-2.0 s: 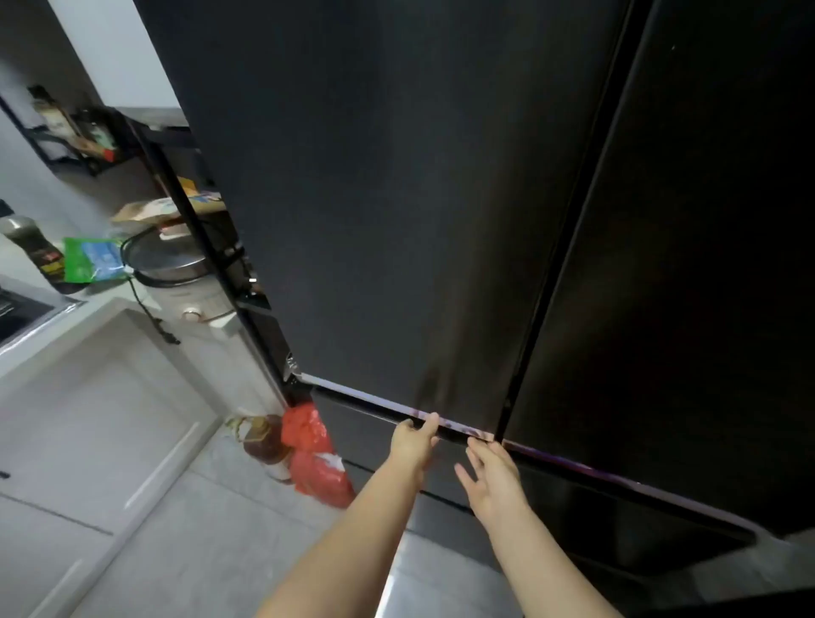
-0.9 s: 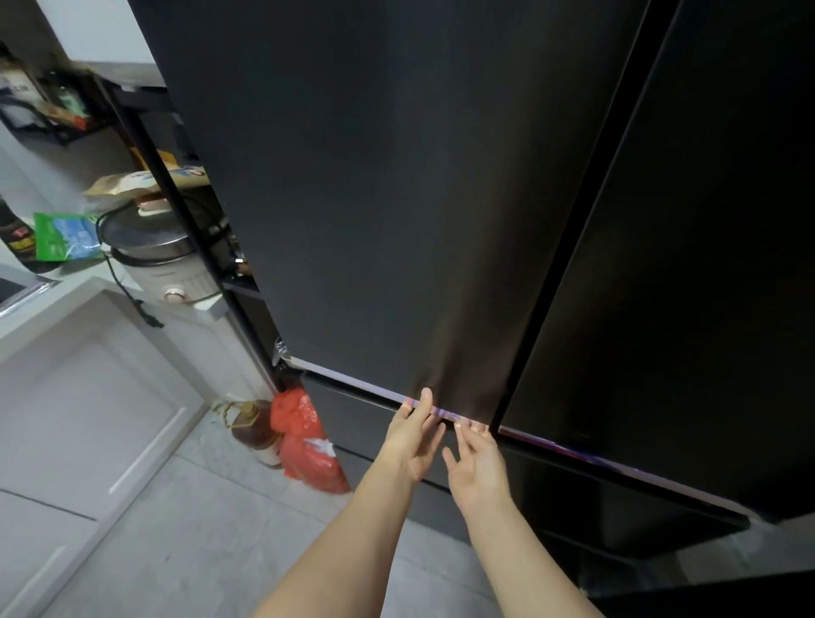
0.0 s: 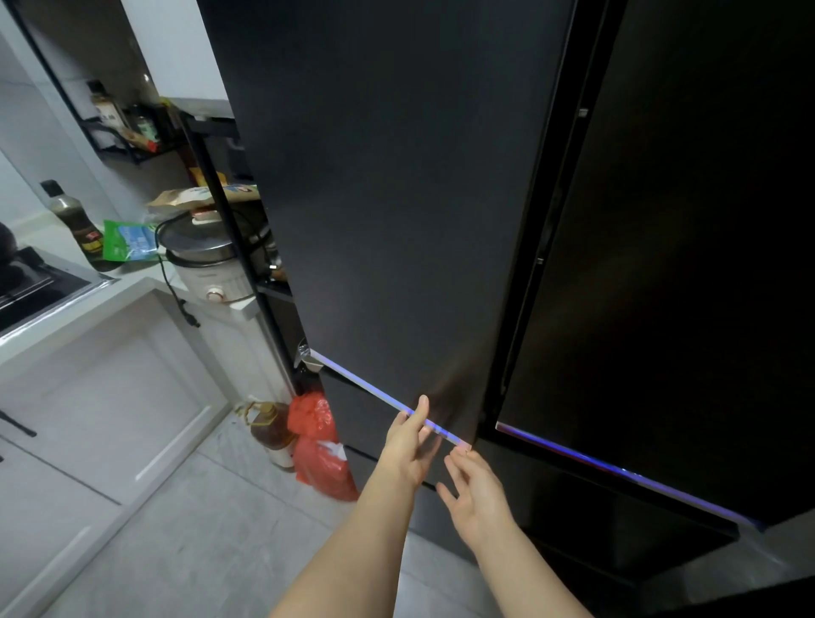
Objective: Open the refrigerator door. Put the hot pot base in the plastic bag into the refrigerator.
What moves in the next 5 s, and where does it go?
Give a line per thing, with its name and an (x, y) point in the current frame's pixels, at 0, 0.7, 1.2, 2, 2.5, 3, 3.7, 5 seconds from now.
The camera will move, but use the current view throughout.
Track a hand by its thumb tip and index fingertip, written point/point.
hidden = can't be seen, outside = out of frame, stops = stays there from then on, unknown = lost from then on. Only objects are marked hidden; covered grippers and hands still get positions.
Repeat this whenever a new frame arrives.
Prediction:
dark refrigerator door with white inner shelves: (388, 191) (377, 212) (374, 187) (214, 120) (97, 40) outside stops
left hand: (431, 398)/(429, 411) (373, 431)/(354, 414) (387, 387)/(355, 321) (269, 356)/(127, 244) (79, 402)/(24, 278) (23, 332)/outside (58, 298)/(29, 199) outside
right hand: (450, 458)/(453, 444) (416, 440)/(469, 380) (411, 467)/(435, 397) (290, 522)/(273, 438) (204, 432)/(177, 333) (169, 331)/(109, 237) (133, 277)/(107, 193) outside

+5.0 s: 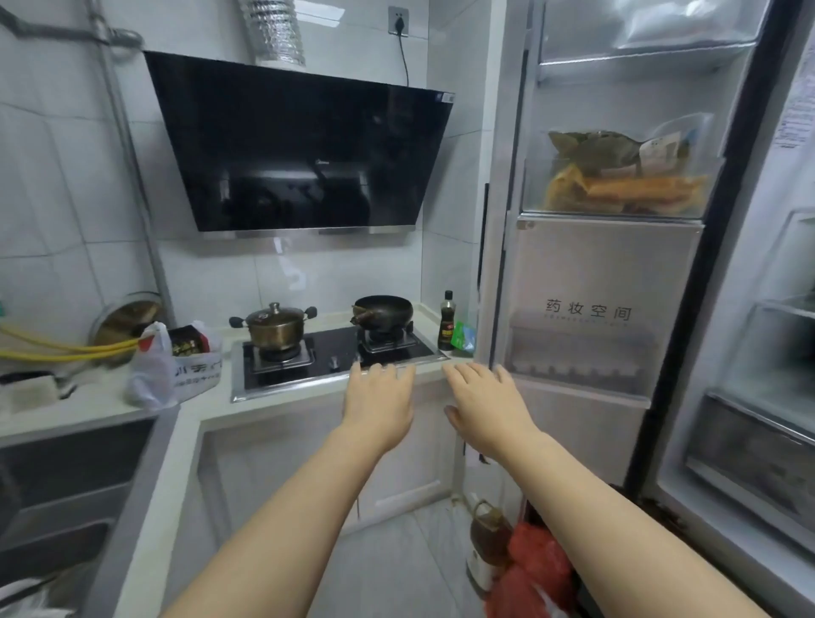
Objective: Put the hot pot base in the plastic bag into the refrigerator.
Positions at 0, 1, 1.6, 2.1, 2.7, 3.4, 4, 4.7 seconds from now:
left hand: (409, 393)/(408, 358) (346, 575)/(316, 599) (344, 594)/outside (277, 556)/(251, 579) (270, 495)/(248, 514) (274, 435)/(258, 451) (248, 418)/(234, 430) (263, 385)/(251, 395)
right hand: (444, 399)/(442, 358) (368, 573)/(379, 554) (360, 574)/(371, 560) (298, 539)/(313, 524) (290, 492)/(304, 484) (294, 432)/(301, 427) (273, 411)/(281, 408) (277, 377)/(277, 376)

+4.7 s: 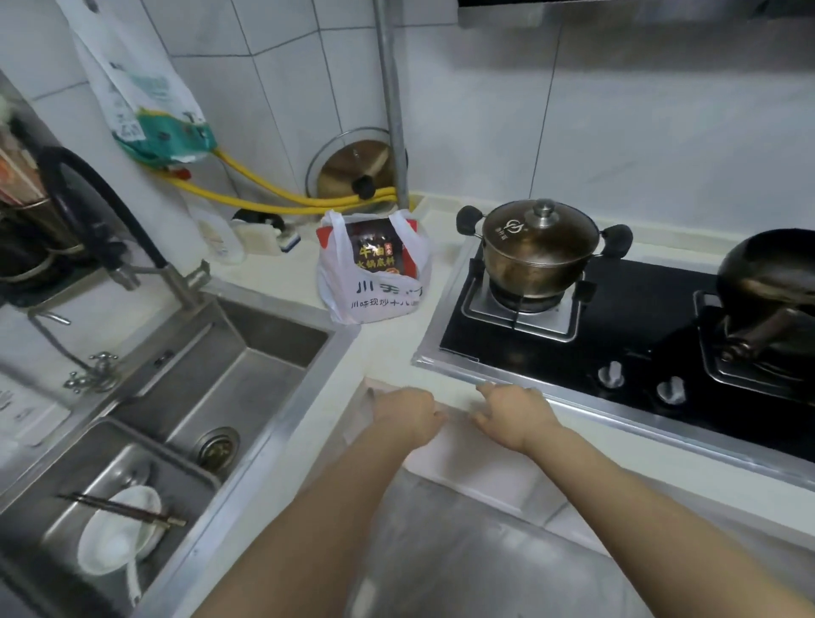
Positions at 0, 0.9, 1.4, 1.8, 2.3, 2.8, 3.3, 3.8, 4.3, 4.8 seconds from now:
white printed plastic bag: (373, 273) (373, 273) (373, 273) (379, 268) (375, 277) (370, 262) (366, 255) (356, 283) (298, 391) (90, 598)
black and red hot pot base packet: (377, 252) (377, 252) (377, 252) (377, 252) (377, 252) (369, 243) (360, 237) (348, 262) (277, 374) (43, 606)
jar with brown lid: hidden hidden hidden hidden (351, 216) (342, 213) (333, 217) (327, 246) (243, 358) outside
green can with silver top: hidden hidden hidden hidden hidden (373, 220) (368, 224) (365, 250) (300, 345) (84, 549)
left hand: (442, 408)/(423, 406) (374, 332)/(358, 340) (391, 309)/(374, 319) (386, 234)/(381, 249) (344, 214)/(329, 232) (326, 194)/(328, 207) (309, 185)/(314, 191) (291, 195)/(300, 205) (177, 283)/(197, 291) outside
right hand: (472, 406)/(480, 391) (418, 340)/(430, 331) (401, 307)/(411, 297) (399, 234)/(403, 224) (388, 219)/(402, 222) (381, 188)/(381, 197) (385, 172)/(382, 184) (379, 184)/(375, 201) (292, 260)/(290, 285) (66, 450)/(58, 478)

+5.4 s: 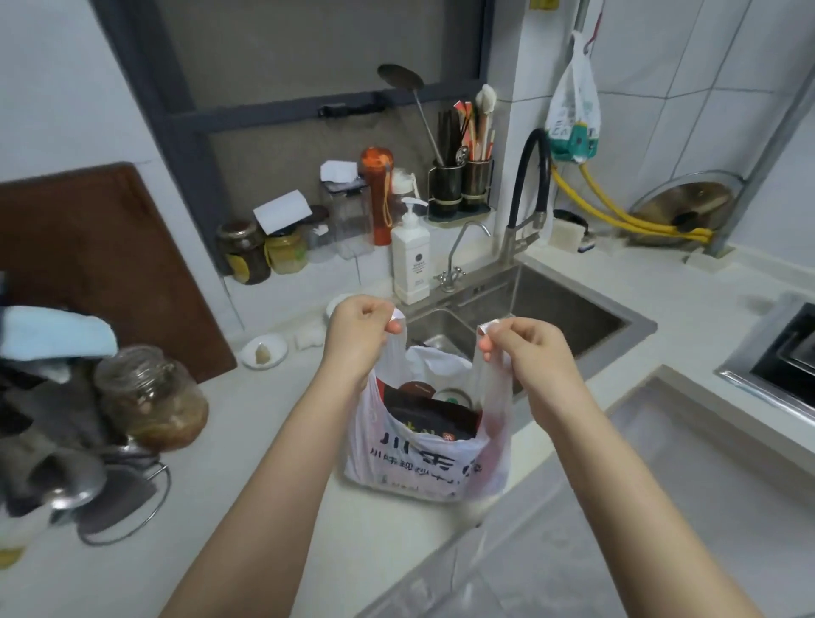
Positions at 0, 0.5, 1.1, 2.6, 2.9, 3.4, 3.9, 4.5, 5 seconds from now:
white printed plastic bag: (429, 440) (255, 505) (203, 482) (174, 502) (171, 511) stops
black and red hot pot base packet: (430, 417) (311, 464) (290, 461) (257, 531) (266, 556) (285, 503) (270, 417) (338, 334) (553, 561)
red hot pot base packet: (710, 229) (710, 229) (710, 229) (710, 229) (292, 512) (323, 475) (346, 403) (499, 355) outside
jar with brown lid: (416, 391) (304, 431) (278, 427) (271, 438) (271, 438) (271, 438) (271, 438) (271, 438) hidden
green can with silver top: (453, 400) (318, 448) (280, 440) (271, 452) (271, 452) (271, 452) (271, 452) (271, 452) hidden
left hand: (382, 307)/(395, 321) (285, 339)/(287, 360) (275, 351)/(263, 371) (247, 422)/(256, 388) (253, 578)/(300, 484) (272, 476)/(288, 466) (262, 353)/(268, 345) (344, 221)/(346, 221) (649, 416)/(655, 426)
right hand: (489, 325)/(480, 348) (384, 368)/(370, 386) (363, 374)/(350, 396) (324, 452)/(322, 424) (300, 481)/(306, 473) (370, 473)/(368, 463) (355, 352)/(348, 347) (614, 263)/(601, 251) outside

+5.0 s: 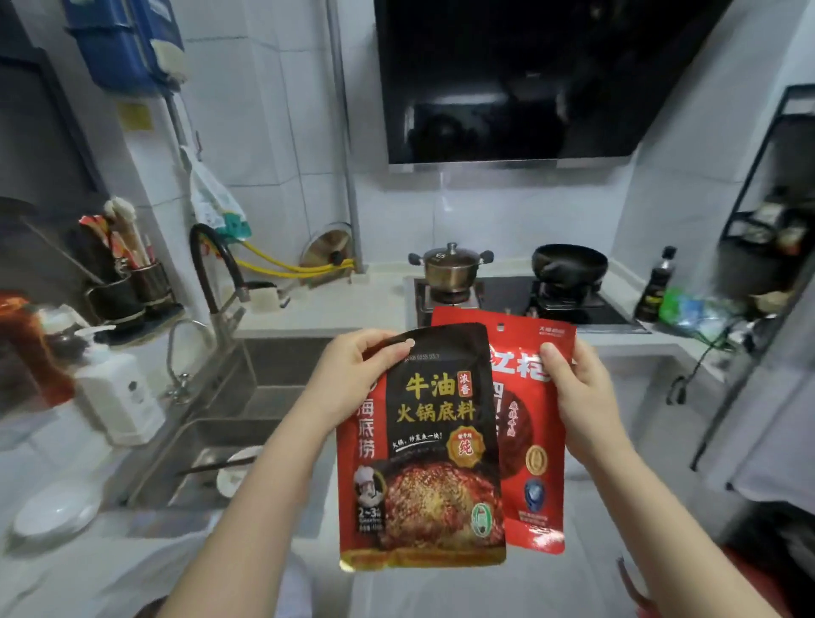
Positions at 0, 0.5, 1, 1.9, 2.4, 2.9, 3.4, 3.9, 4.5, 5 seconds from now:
black and red hot pot base packet: (422, 446) (725, 485) outside hidden hidden hidden hidden hidden hidden hidden
red hot pot base packet: (522, 427) outside outside hidden outside hidden hidden hidden hidden hidden
left hand: (408, 344)/(413, 349) (692, 367)/(692, 375) outside outside outside unknown
right hand: (542, 345)/(533, 337) (801, 393)/(787, 382) outside unknown

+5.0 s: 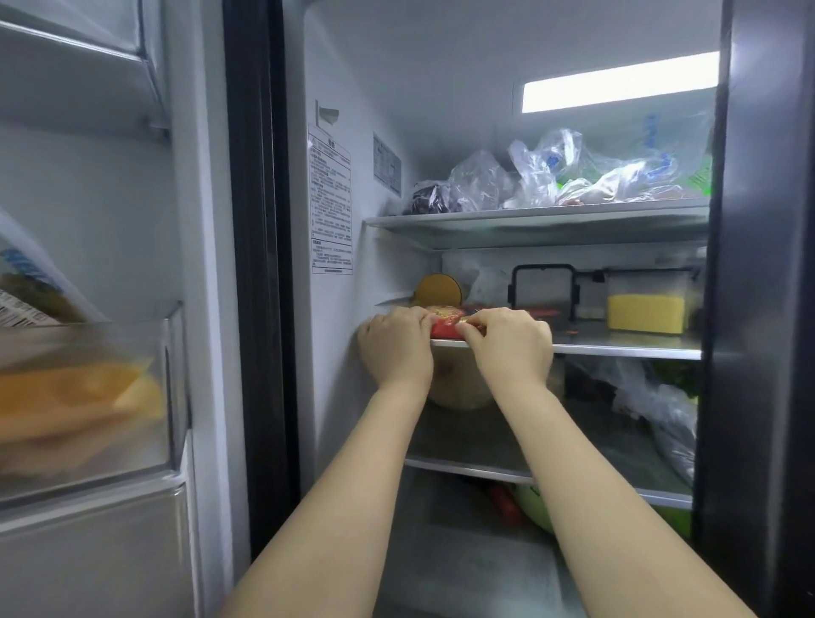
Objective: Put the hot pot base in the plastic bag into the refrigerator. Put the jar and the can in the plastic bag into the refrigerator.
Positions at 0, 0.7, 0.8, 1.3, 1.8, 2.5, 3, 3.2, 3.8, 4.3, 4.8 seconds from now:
black and red hot pot base packet: (448, 315) (457, 317) (455, 320) (479, 343) (479, 343) hidden hidden hidden hidden hidden hidden
red hot pot base packet: (448, 330) (462, 329) (460, 335) (494, 369) (494, 369) hidden hidden hidden hidden hidden hidden
left hand: (428, 309)/(425, 315) (437, 320)/(435, 318) (431, 340)/(430, 326) outside/(419, 615) outside unknown
right hand: (460, 315)/(473, 311) (476, 324)/(473, 318) (478, 337)/(475, 320) outside/(455, 578) outside unknown

